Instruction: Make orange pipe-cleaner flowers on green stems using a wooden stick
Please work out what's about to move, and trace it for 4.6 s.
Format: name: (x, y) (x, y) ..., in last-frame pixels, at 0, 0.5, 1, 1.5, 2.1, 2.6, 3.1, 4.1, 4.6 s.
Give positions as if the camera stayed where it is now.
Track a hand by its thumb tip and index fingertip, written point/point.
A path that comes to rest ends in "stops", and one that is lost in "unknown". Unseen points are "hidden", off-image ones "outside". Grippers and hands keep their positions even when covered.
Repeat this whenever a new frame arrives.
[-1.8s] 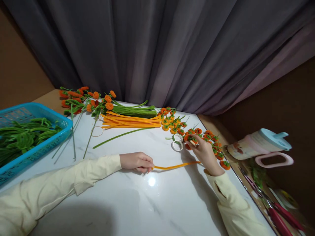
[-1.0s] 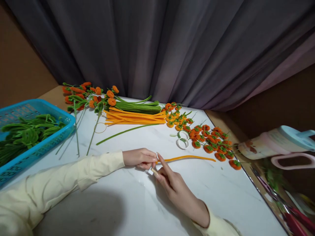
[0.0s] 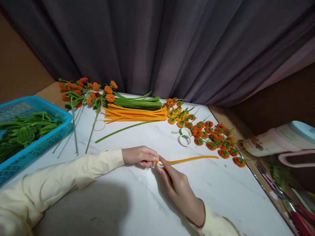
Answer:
orange pipe cleaner: (183, 161) (182, 159) (180, 155) (179, 152) (179, 152) (179, 151) (176, 147) (179, 158) (178, 160)
wooden stick: hidden hidden hidden (162, 200) (157, 199) (158, 198) (159, 199) (166, 195) (167, 196)
left hand: (161, 158)/(153, 166) (161, 160)/(153, 166) (162, 159)/(154, 166) (160, 157)/(154, 166) (159, 157)/(154, 165) (158, 158)/(154, 166) (159, 161)/(153, 168) (156, 158)/(158, 161) (155, 162)/(157, 164)
right hand: (162, 170)/(156, 156) (164, 169)/(156, 157) (163, 170)/(160, 158) (162, 164)/(159, 174) (158, 165)/(156, 172) (158, 164)/(157, 172) (158, 164)/(158, 173) (162, 161)/(160, 171) (163, 161)/(161, 172)

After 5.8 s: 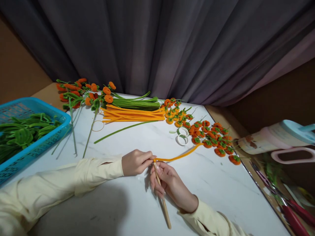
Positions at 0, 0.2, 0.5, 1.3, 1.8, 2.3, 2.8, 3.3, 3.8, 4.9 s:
orange pipe cleaner: (174, 159) (174, 154) (174, 152) (174, 154) (175, 157) (173, 154) (174, 157) (175, 154) (176, 155) (176, 152)
wooden stick: (162, 195) (162, 195) (162, 196) (164, 194) (165, 194) (166, 191) (166, 187) (166, 188) (166, 189) (169, 183)
left hand: (153, 159)/(154, 162) (154, 159)/(153, 163) (154, 160)/(153, 165) (154, 162)/(153, 168) (154, 163)/(152, 171) (153, 163)/(156, 163) (154, 159)/(158, 159) (153, 160)/(160, 160) (154, 159)/(159, 162) (155, 159)/(156, 162)
right hand: (157, 164)/(154, 173) (157, 164)/(155, 172) (156, 165)/(155, 172) (157, 164)/(156, 172) (157, 165)/(155, 176) (159, 161)/(157, 170) (159, 163)/(156, 170) (158, 162)/(157, 169) (158, 162)/(158, 172) (161, 161)/(160, 169)

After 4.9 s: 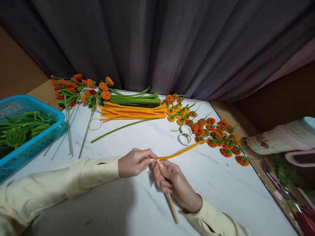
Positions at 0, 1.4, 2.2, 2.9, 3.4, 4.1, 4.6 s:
orange pipe cleaner: (176, 154) (181, 198) (182, 181) (174, 174) stops
wooden stick: (167, 193) (190, 193) (178, 184) stops
small orange pipe-cleaner flower: hidden hidden hidden (202, 123) (181, 133) (176, 133) (176, 136)
left hand: (153, 160)/(155, 163) (140, 158)/(139, 164) (152, 164)/(141, 158) (157, 150)/(160, 141) (178, 137)/(178, 136) (175, 137)/(175, 134) (173, 139)/(172, 141)
right hand: (159, 163)/(159, 172) (165, 187)/(160, 190) (188, 166)/(178, 159) (206, 123)/(203, 119) (186, 137)/(184, 136) (187, 134)/(178, 133) (188, 137)/(178, 138)

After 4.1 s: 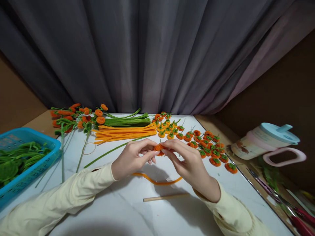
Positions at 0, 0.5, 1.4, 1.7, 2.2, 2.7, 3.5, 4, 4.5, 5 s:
small orange pipe-cleaner flower: (159, 149) (159, 152) (160, 150) (160, 153) (160, 153) (159, 150) (157, 150) (155, 152) (166, 179) (162, 162)
left hand: (159, 152)/(159, 150) (157, 155)/(157, 156) (160, 151)/(163, 144) (163, 154)/(158, 152) (161, 149)/(159, 151) (160, 148)/(161, 147) (156, 143)/(152, 151) (158, 148)/(154, 151) (170, 173)/(163, 174) (160, 159)/(163, 161)
right hand: (167, 149)/(160, 149) (168, 151)/(159, 153) (162, 155)/(161, 143) (162, 160)/(163, 150) (163, 158)/(164, 150) (164, 154)/(163, 143) (164, 154)/(160, 145) (163, 155)/(160, 145) (178, 187)/(176, 187) (199, 151)/(189, 146)

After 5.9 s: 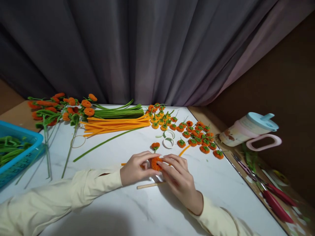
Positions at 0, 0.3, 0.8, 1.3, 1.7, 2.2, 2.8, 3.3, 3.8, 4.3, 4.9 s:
orange pipe-cleaner flower: (157, 163) (157, 165) (157, 165) (158, 167) (161, 164) (157, 164) (158, 163) (159, 162) (161, 163) (159, 163) (160, 169)
left hand: (160, 174)/(162, 158) (159, 172)/(161, 161) (158, 172)/(159, 161) (158, 176)/(159, 167) (157, 163)/(156, 160) (160, 164)/(153, 164) (159, 163)/(155, 160) (156, 166)/(158, 157) (157, 172)/(162, 162) (158, 167)/(163, 159) (160, 180)/(157, 165)
right hand: (165, 169)/(157, 164) (165, 172)/(160, 164) (166, 171)/(160, 166) (164, 172)/(159, 172) (168, 170)/(163, 170) (163, 173)/(160, 165) (165, 172)/(159, 165) (165, 171)/(160, 161) (168, 170)/(164, 163) (167, 168)/(163, 164) (164, 176)/(161, 174)

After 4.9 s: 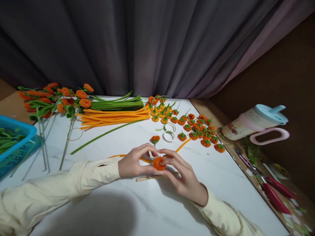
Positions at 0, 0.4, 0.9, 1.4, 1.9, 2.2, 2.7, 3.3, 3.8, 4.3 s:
orange pipe-cleaner flower: (159, 163) (159, 166) (158, 168) (158, 167) (158, 166) (158, 165) (157, 166) (158, 171) (159, 167) (159, 167)
left hand: (160, 173)/(157, 158) (159, 179)/(164, 156) (158, 163)/(160, 162) (158, 175)/(160, 166) (159, 175)/(160, 165) (160, 174)/(161, 161) (159, 174)/(161, 165) (159, 166)/(160, 162) (159, 158)/(159, 160) (160, 163)/(160, 163)
right hand: (164, 169)/(160, 167) (163, 175)/(158, 171) (166, 171)/(157, 171) (167, 170)/(160, 170) (166, 172)/(160, 171) (166, 169)/(161, 165) (168, 170)/(159, 169) (170, 173)/(158, 174) (168, 171)/(159, 170) (160, 178)/(161, 161)

